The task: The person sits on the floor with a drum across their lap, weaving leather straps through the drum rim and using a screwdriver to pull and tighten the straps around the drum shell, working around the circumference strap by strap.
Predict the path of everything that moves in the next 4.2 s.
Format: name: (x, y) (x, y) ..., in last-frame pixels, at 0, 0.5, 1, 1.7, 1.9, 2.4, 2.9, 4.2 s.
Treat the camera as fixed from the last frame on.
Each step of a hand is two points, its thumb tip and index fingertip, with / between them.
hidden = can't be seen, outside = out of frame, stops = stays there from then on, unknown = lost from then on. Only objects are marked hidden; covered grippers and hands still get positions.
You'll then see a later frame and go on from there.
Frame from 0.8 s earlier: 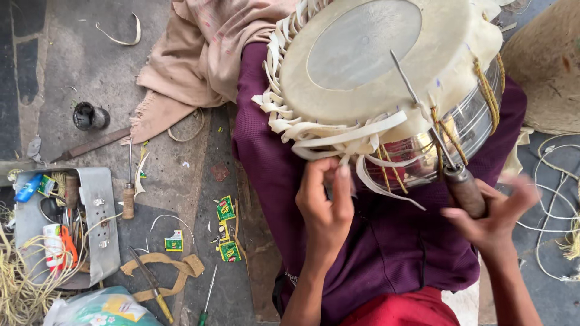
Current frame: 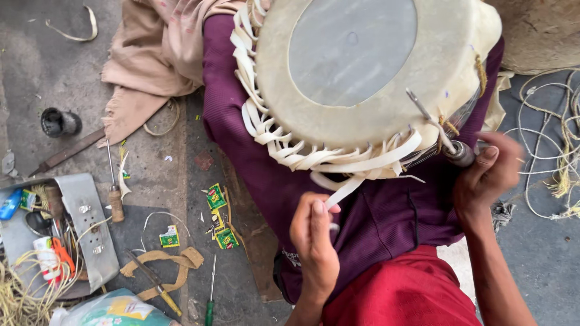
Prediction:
hand drum with cream skin head: (362, 68) (362, 68) (362, 68) (362, 68) (362, 68) (362, 68) (362, 68) (368, 44)
screwdriver-like awl with dark wooden handle: (449, 144) (447, 133) (447, 133) (447, 133) (447, 133) (447, 133) (428, 115) (407, 154)
long cream leather strap: (343, 193) (395, 200) (373, 201) (443, 147) (437, 151) (434, 154) (432, 153) (430, 70)
left hand: (330, 203)/(338, 210) (391, 292)/(376, 288) (374, 271)/(361, 267) (347, 166)/(346, 171) (353, 155)/(353, 158) (366, 139)/(365, 144) (390, 91)/(398, 69) (409, 98)/(410, 90)
right hand: (494, 149)/(484, 142) (404, 305)/(407, 255) (393, 276)/(360, 219) (477, 84)/(477, 70) (437, 79)/(441, 73) (429, 87)/(433, 80) (423, 84)/(426, 75) (403, 199)/(411, 169)

